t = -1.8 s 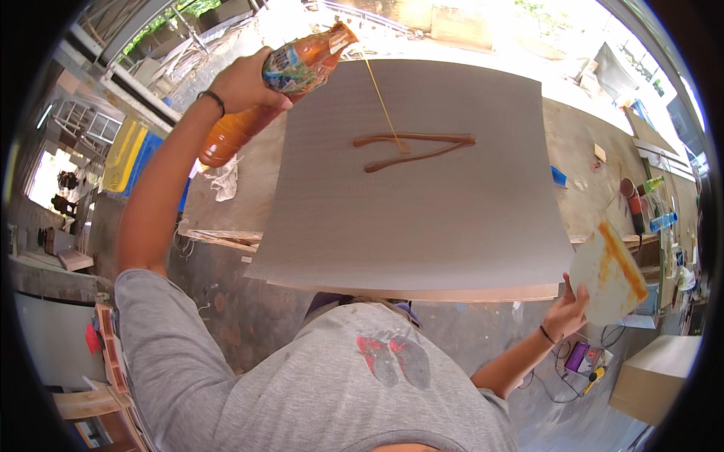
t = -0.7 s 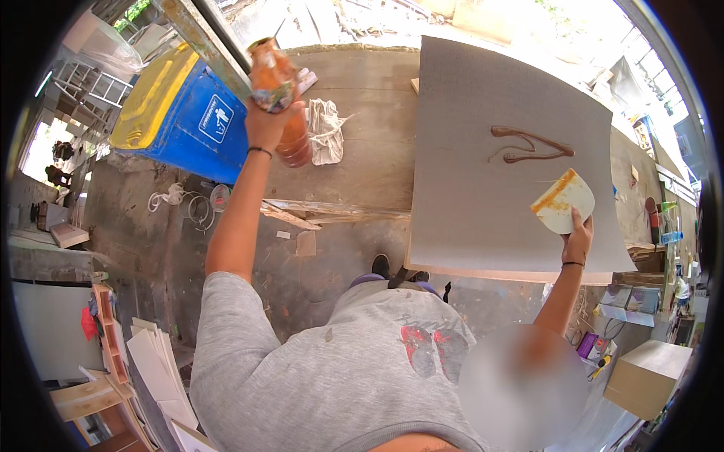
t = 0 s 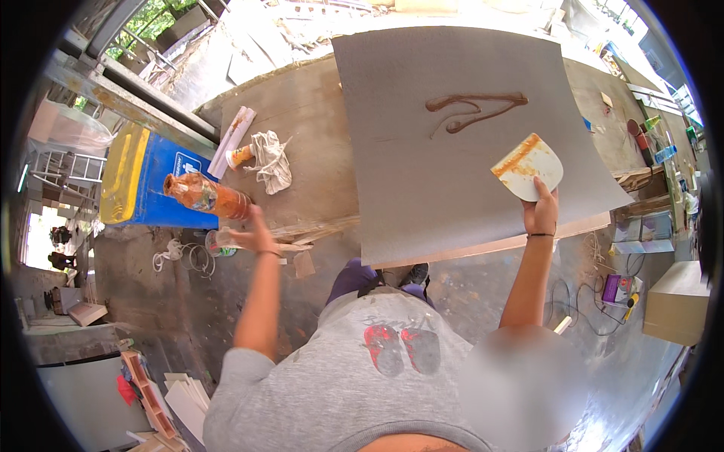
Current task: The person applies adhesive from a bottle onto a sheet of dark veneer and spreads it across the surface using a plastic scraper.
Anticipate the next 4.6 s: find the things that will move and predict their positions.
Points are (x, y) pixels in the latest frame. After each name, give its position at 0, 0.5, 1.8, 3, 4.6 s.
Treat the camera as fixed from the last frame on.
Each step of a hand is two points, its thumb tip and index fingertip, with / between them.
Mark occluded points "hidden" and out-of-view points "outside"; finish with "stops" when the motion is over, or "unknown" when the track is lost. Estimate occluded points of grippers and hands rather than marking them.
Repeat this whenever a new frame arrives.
white plastic scraper: (527, 167) (523, 175) (509, 195) (514, 124) (339, 54)
small orange cup: (239, 156) (239, 156) (231, 143) (236, 149) (236, 149)
left hand: (261, 204)/(229, 222) (336, 144)/(309, 139) (241, 145)/(231, 155) (376, 126)/(351, 114) (383, 136)/(358, 118)
right hand: (537, 176)/(540, 167) (533, 185)/(541, 176) (506, 209)/(526, 200) (509, 122)/(517, 119) (338, 63)/(342, 59)

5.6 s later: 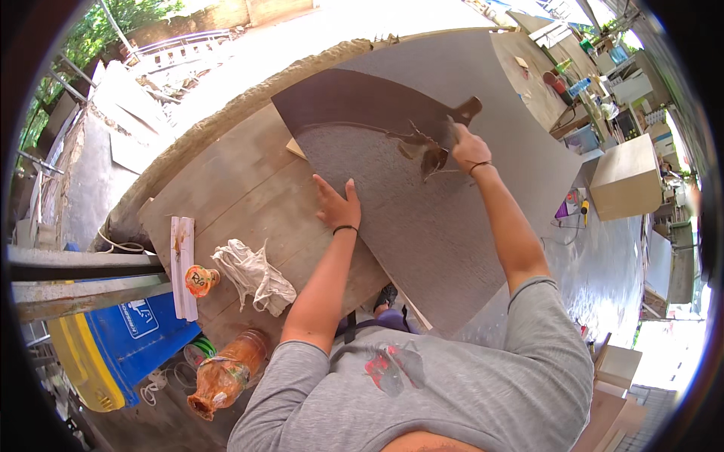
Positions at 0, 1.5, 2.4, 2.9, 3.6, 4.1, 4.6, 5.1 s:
white plastic scraper: (452, 131) (387, 141) (450, 161) (313, 271) (371, 247) (476, 198) (381, 341) (452, 231)
dark veneer sheet: (436, 169) (432, 177) (438, 177) (443, 173) (441, 187) (448, 191) (454, 184) (454, 183)
left hand: (350, 182)/(312, 176) (403, 277)/(391, 284) (412, 304)/(402, 309) (413, 302)/(403, 311) (424, 313)/(412, 320) (426, 310)/(418, 319) (409, 319)/(410, 323) (404, 320)/(405, 323)
right hand: (460, 144)/(456, 128) (397, 158)/(389, 138) (457, 177)/(451, 163) (347, 277)/(327, 270) (391, 261)/(370, 249) (484, 210)/(471, 196) (410, 336)/(387, 337) (480, 237)/(461, 229)

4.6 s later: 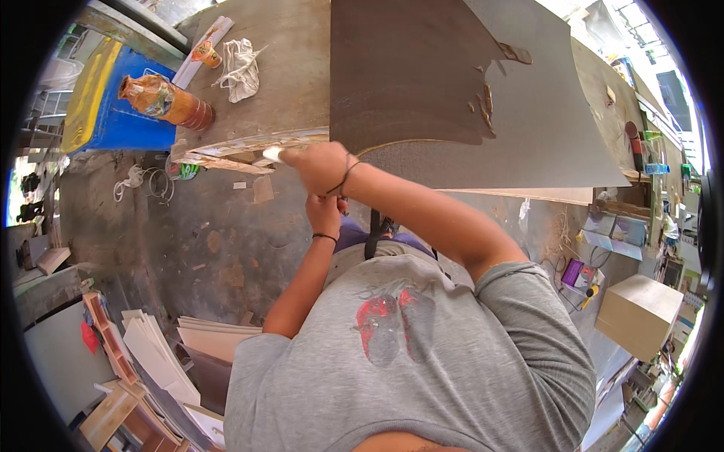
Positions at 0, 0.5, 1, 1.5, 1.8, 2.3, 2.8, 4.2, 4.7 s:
white plastic scraper: (278, 154) (420, 108) (416, 110) (324, 181) (284, 250) (467, 53) (520, 38) (409, 109) (372, 172)
dark veneer sheet: (458, 90) (460, 92) (456, 87) (456, 87) (456, 87) (456, 87) (474, 85) (467, 80) (454, 83)
left hand: (333, 183)/(332, 192) (327, 181)/(328, 189) (338, 187)/(342, 195) (396, 244)/(393, 240) (411, 242)/(409, 238) (495, 205)/(492, 208) (510, 178)/(509, 179) (495, 182)/(502, 195) (499, 182)/(504, 193)
right hand: (308, 174)/(288, 158) (451, 139)/(432, 115) (432, 133)/(420, 111) (352, 197)/(329, 186) (335, 257)/(300, 245) (493, 75)/(470, 54) (525, 44)/(517, 29) (428, 122)/(422, 112) (401, 177)/(386, 171)

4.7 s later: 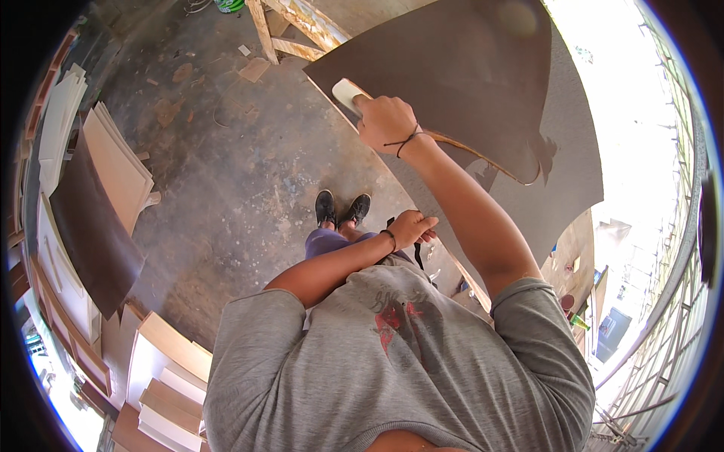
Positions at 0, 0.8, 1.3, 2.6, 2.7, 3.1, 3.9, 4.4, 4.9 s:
white plastic scraper: (351, 96) (498, 133) (372, 146) (470, 170) (535, 174) (440, 172) (484, 190) (523, 215) (431, 251)
dark veneer sheet: (475, 124) (480, 135) (479, 138) (481, 145) (483, 150) (486, 156) (482, 163) (479, 160) (481, 166)
left hand: (434, 219)/(429, 233) (434, 216)/(429, 233) (430, 222)/(430, 232) (453, 249)/(445, 255) (457, 255)/(449, 260) (465, 274)/(458, 276) (469, 280)/(460, 282) (471, 280)/(466, 282) (473, 290)/(471, 287)
right hand: (367, 122)/(360, 108) (510, 158)/(505, 135) (393, 175)/(382, 158) (487, 203)/(476, 180) (537, 188)/(532, 177) (453, 195)/(447, 183) (495, 215)/(488, 202) (530, 234)/(526, 216) (447, 272)/(436, 255)

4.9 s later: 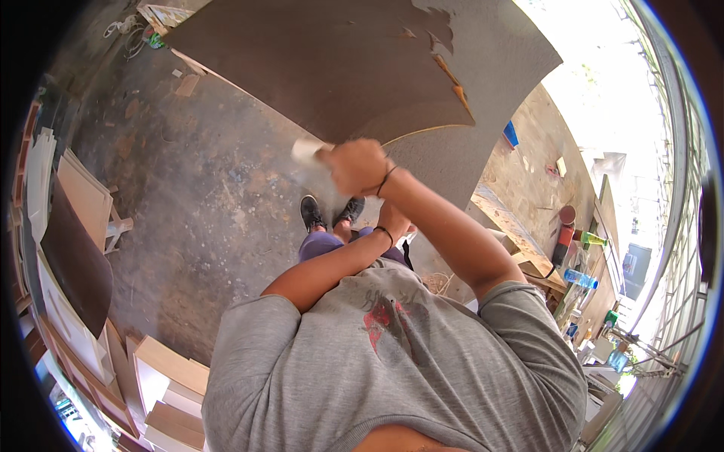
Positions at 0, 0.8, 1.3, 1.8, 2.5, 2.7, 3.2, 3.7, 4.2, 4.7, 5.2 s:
white plastic scraper: (311, 153) (404, 85) (326, 24) (453, 75) (357, 157) (347, 212) (439, 102) (388, 239) (424, 133) (423, 192) (445, 219)
dark veneer sheet: (379, 73) (419, 78) (414, 80) (414, 82) (421, 84) (425, 81) (437, 90) (436, 90) (436, 94) (445, 91) (445, 91)
left hand: (417, 207)/(415, 206) (415, 209)/(409, 219) (418, 213)/(415, 224) (416, 206)/(411, 219) (431, 210)/(429, 218) (427, 209)/(426, 218) (431, 210)/(429, 220) (432, 218)/(428, 223) (429, 216)/(427, 225) (404, 239)/(412, 242) (395, 265)/(402, 263)
right hand: (342, 173)/(324, 159) (441, 85)/(417, 76) (355, 13)/(329, 18) (480, 77)/(461, 74) (385, 170)/(376, 162) (381, 213)/(370, 206) (455, 116)/(451, 109) (421, 230)/(403, 226) (460, 141)/(440, 132) (449, 190)/(430, 190) (469, 208)/(452, 217)

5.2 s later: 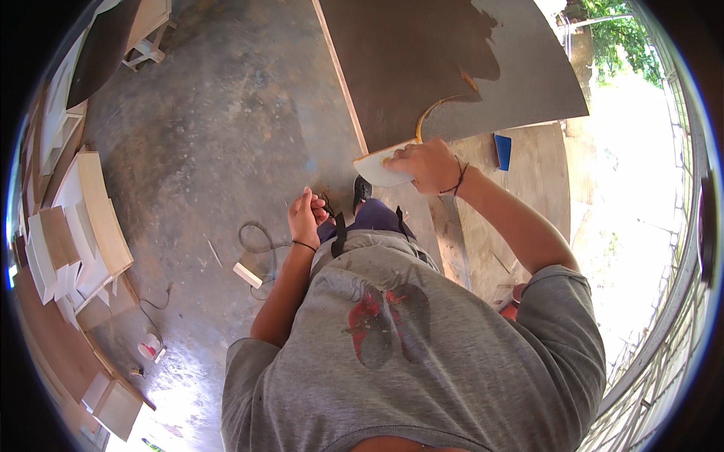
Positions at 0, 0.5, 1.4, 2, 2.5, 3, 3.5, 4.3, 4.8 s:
white plastic scraper: (382, 165) (474, 110) (514, 64) (483, 105) (407, 116) (419, 116) (348, 83) (374, 16) (488, 72)
dark veneer sheet: (447, 56) (447, 56) (447, 56) (447, 41) (400, 33) (389, 16) (399, 8) outside outside
left hand: (306, 189)/(315, 197) (321, 192)/(326, 194) (441, 187)/(433, 181) (423, 156)/(420, 160) (325, 126)/(325, 141) (276, 68)/(272, 81) (280, 11)/(274, 17) (297, 6)/(288, 12) (282, 9)/(269, 14)
right hand: (415, 174)/(390, 167) (519, 135)/(488, 107) (524, 76)/(517, 68) (494, 117)/(490, 106) (420, 129)/(419, 120) (421, 130)/(423, 125) (339, 97)/(348, 94) (360, 29)/(373, 28) (496, 61)/(515, 72)

